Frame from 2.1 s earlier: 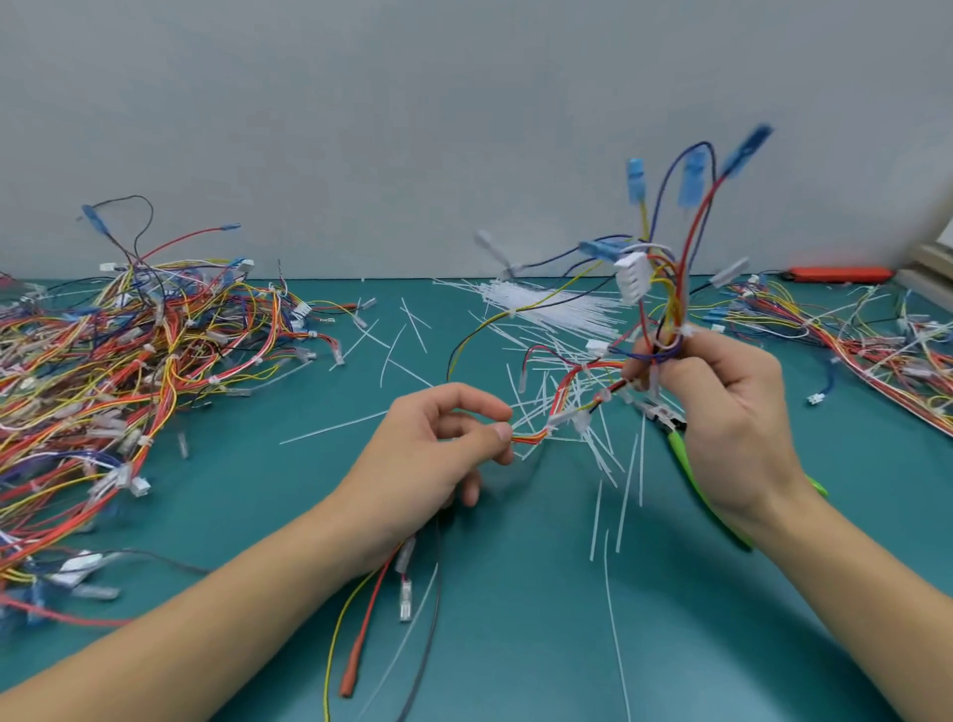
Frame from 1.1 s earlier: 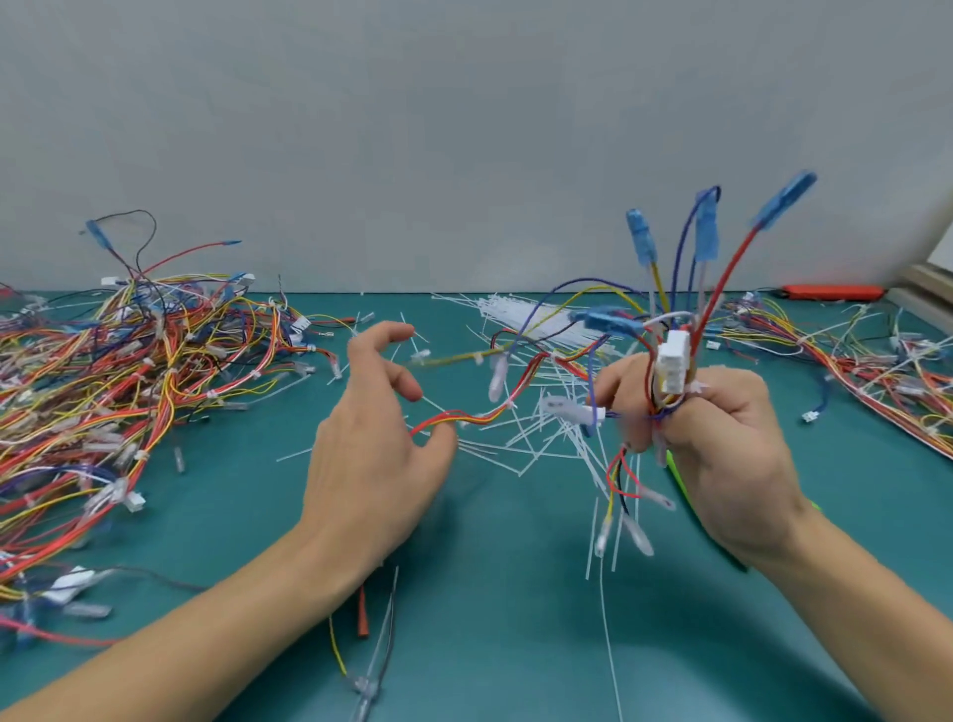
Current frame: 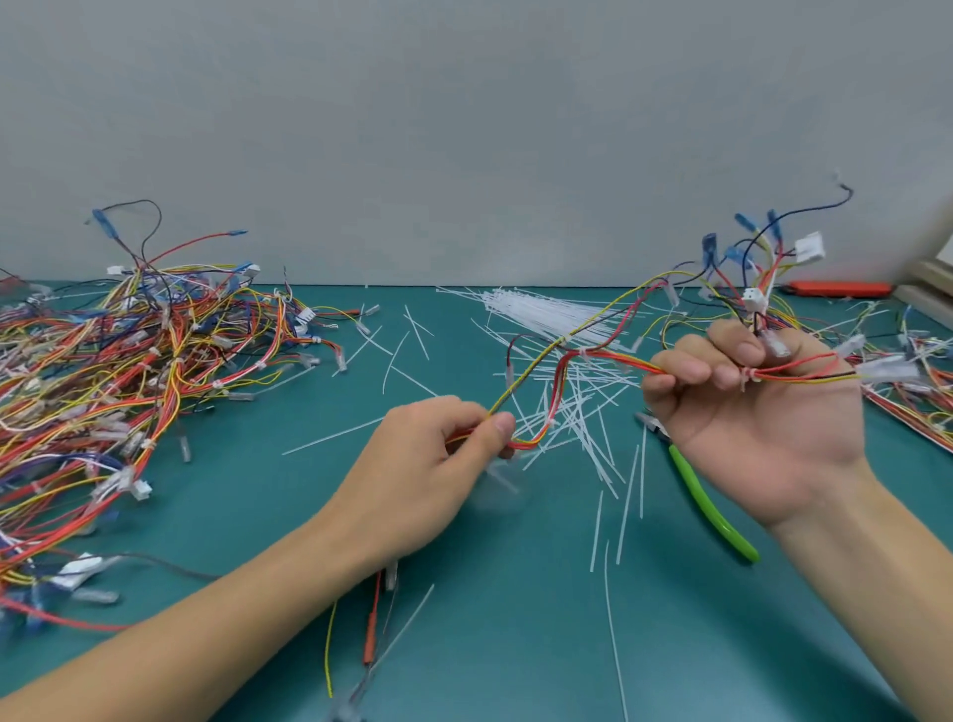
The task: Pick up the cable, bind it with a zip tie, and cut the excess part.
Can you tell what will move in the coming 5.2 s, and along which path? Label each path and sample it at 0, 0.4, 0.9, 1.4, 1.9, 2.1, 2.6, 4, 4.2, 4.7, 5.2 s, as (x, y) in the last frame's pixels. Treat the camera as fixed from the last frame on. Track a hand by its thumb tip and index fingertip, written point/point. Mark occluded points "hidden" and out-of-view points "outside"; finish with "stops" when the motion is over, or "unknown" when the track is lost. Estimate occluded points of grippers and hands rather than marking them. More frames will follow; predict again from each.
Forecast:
multicolored wire harness: (567, 359) (563, 403) (563, 429) (559, 433) (593, 388) (598, 380) (569, 445) (151, 409) (158, 397) hidden hidden
left hand: (508, 415)/(501, 459) (489, 379)/(530, 397) (528, 447)/(551, 450) (524, 439)/(497, 467) (507, 399)/(453, 456) (533, 467)/(507, 494) (563, 465)/(586, 461) (139, 325)/(99, 343) (226, 320)/(169, 349) (331, 344)/(298, 343) (335, 373)/(309, 355)
right hand: (755, 346)/(756, 361) (687, 336)/(682, 334) (621, 361)/(588, 356) (616, 393)/(590, 407) (751, 328)/(751, 333) (766, 322)/(771, 331) (661, 348)/(662, 369) (565, 419)/(547, 423) (580, 425)/(556, 417) (644, 388)/(615, 377) (836, 377)/(845, 368)

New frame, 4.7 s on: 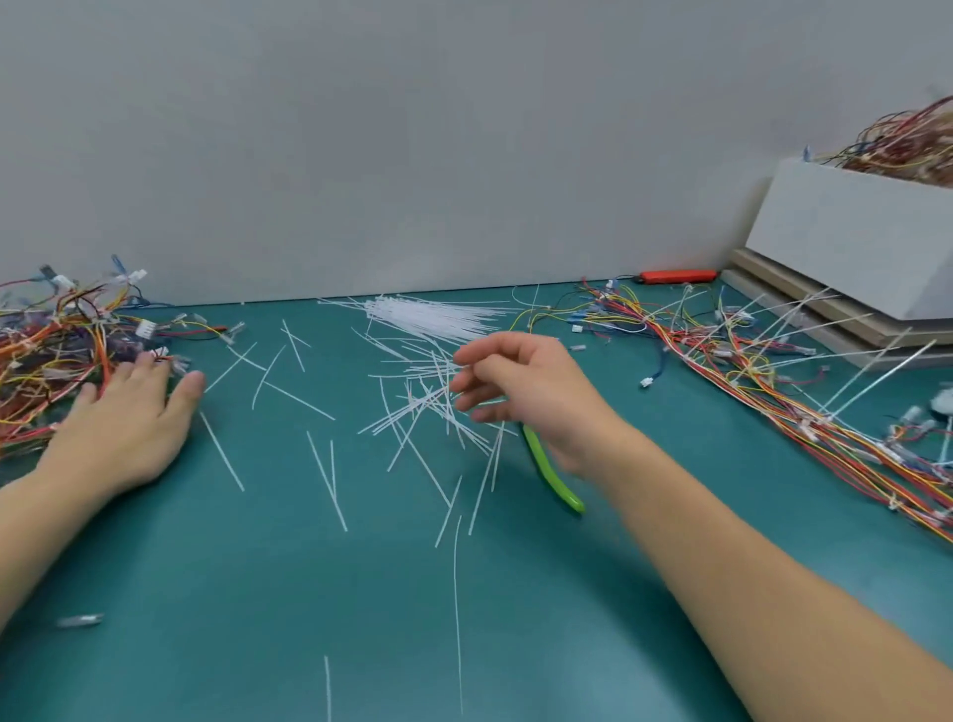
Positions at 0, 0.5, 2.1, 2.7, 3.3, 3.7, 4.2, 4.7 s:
multicolored wire harness: hidden (774, 366) (862, 303) hidden hidden (415, 408) (364, 445) (364, 457)
left hand: (191, 366)/(162, 368) (203, 396)/(177, 380) (200, 393)/(177, 392) unknown
right hand: (487, 376)/(459, 370) (664, 351)/(671, 343) (787, 111)/(804, 119) unknown

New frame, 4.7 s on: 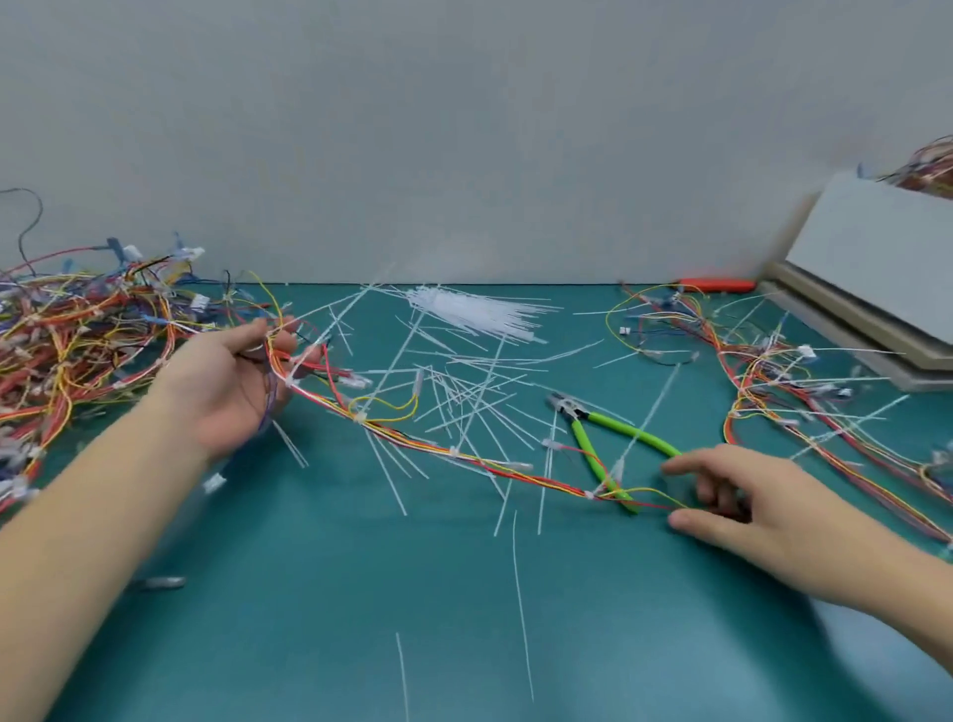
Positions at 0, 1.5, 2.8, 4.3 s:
multicolored wire harness: (424, 444) (392, 463) (394, 435) (490, 388)
left hand: (271, 323)/(296, 324) (306, 348)/(313, 350) (411, 367)/(431, 335) (344, 353)/(335, 288)
right hand: (671, 530)/(661, 492) (556, 543)/(565, 573) (510, 337)/(498, 340) (522, 359)/(519, 339)

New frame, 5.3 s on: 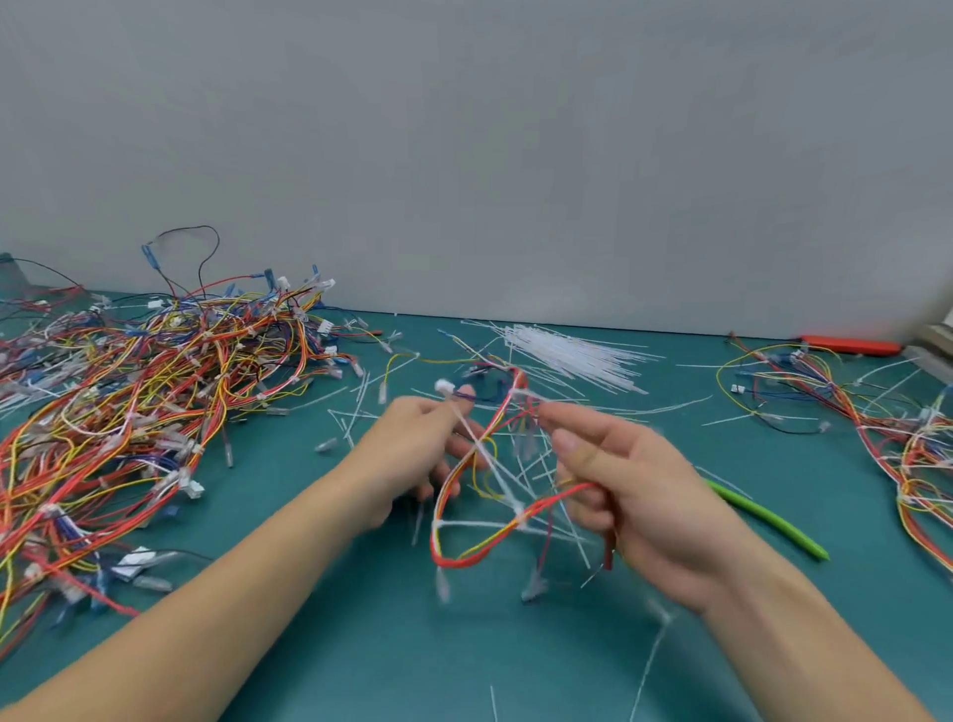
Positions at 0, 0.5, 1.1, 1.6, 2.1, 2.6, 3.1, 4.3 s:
multicolored wire harness: (454, 479) (447, 490) (439, 442) (455, 426) (459, 424) (476, 419) (444, 416) (447, 404)
green-handled cutting pliers: (744, 514) (744, 514) (744, 514) (744, 514) (744, 514) (739, 516) (646, 463) (580, 511)
left hand: (466, 390)/(475, 433) (472, 381)/(468, 397) (434, 365)/(404, 363) (560, 432)/(549, 486) (539, 447)/(538, 463) (540, 444)/(547, 444) (507, 428)/(515, 428) (506, 440)/(525, 407)
right hand: (553, 439)/(529, 414) (573, 467)/(571, 506) (573, 477)/(539, 480) (567, 473)/(548, 460) (640, 442)/(633, 457) (689, 517)/(726, 515) (648, 435)/(578, 447) (593, 483)/(534, 502)

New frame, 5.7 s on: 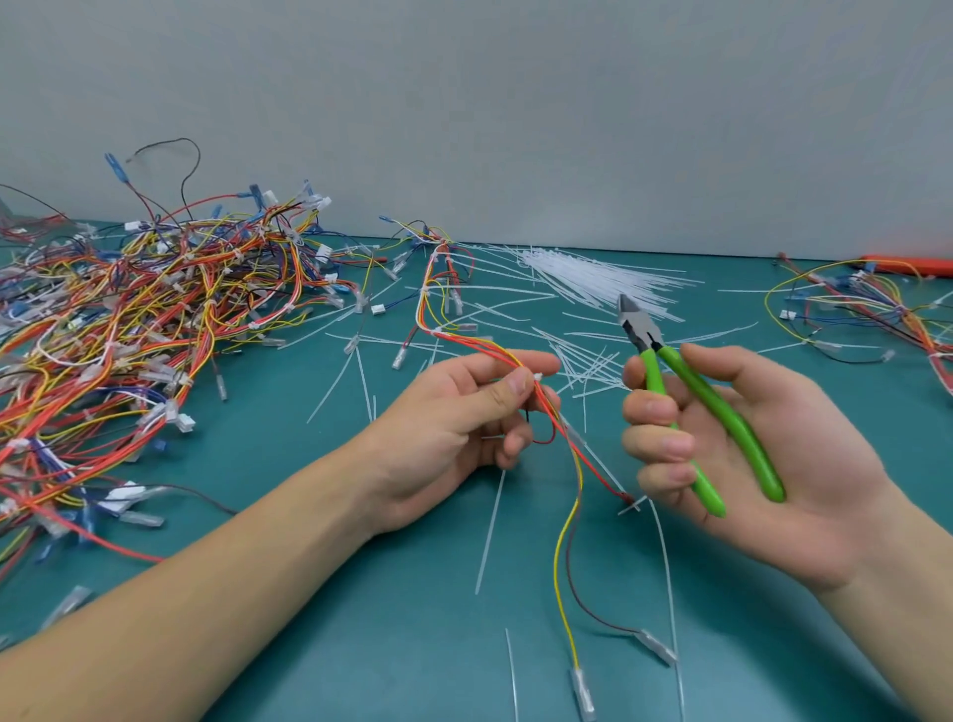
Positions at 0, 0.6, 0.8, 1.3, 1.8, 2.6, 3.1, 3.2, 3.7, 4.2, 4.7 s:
multicolored wire harness: (462, 341) (538, 385) (576, 354) (566, 372) (509, 402) (514, 386) (521, 391) stops
green-handled cutting pliers: (688, 399) (636, 378) (670, 361) (656, 389) (605, 426) (614, 444) stops
left hand: (535, 377)/(560, 368) (594, 479)/(612, 531) (580, 441)/(601, 513) (522, 327)/(573, 381) (512, 373)/(536, 369) (502, 368)/(517, 349) (511, 379)/(524, 354) (512, 378)/(524, 356) (516, 380)/(528, 359) (512, 377)/(520, 360) (519, 380)/(527, 361)
right hand: (669, 355)/(631, 378) (567, 436)/(566, 390) (611, 405)/(599, 356) (611, 432)/(560, 371) (586, 434)/(537, 435) (604, 427)/(586, 470) (595, 418)/(597, 486) (593, 420)/(598, 487) (597, 419)/(592, 487) (600, 417)/(614, 479) (594, 423)/(613, 495)

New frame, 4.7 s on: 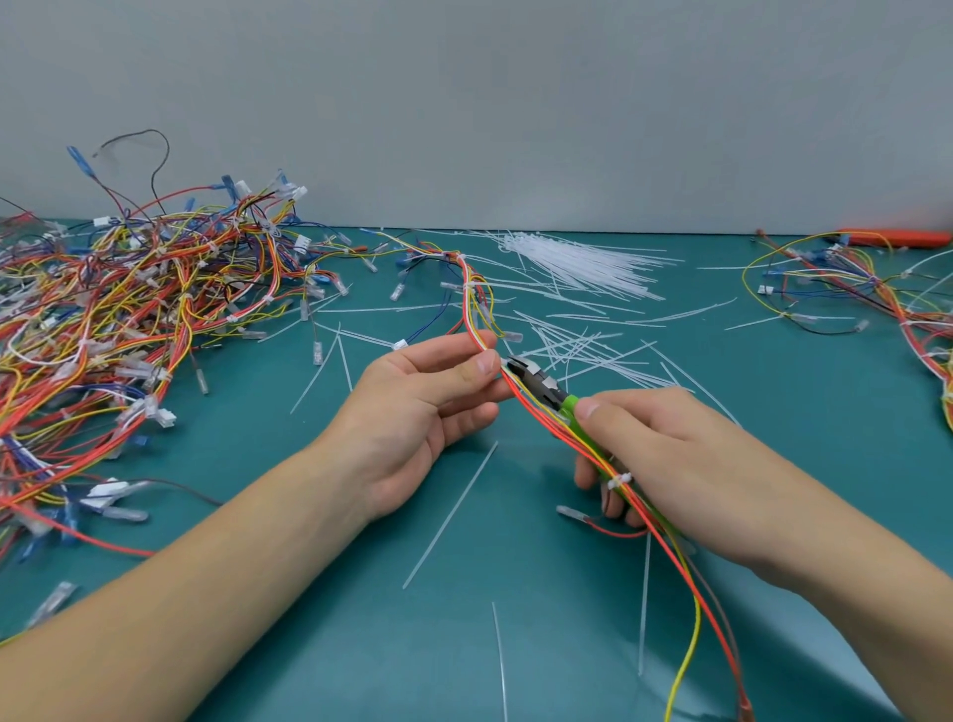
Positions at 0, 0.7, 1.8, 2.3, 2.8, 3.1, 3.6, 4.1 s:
multicolored wire harness: (505, 371) (505, 374) (526, 408) (517, 417) (494, 428) (508, 429) (514, 435) (507, 412)
green-handled cutting pliers: (587, 421) (584, 424) (616, 374) (586, 384) (641, 357) (618, 364) (650, 328) (651, 327)
left hand: (497, 360)/(506, 341) (498, 367)/(504, 345) (525, 402)/(538, 379) (521, 351)/(455, 389) (500, 367)/(506, 354) (514, 360)/(530, 349) (524, 366)/(527, 351) (486, 334)/(473, 317)
right hand: (572, 399)/(594, 469) (573, 400)/(601, 467) (577, 397)/(567, 393) (556, 429)/(533, 401) (618, 359)/(598, 365) (576, 394)/(567, 371) (599, 371)/(597, 338) (619, 362)/(617, 337)

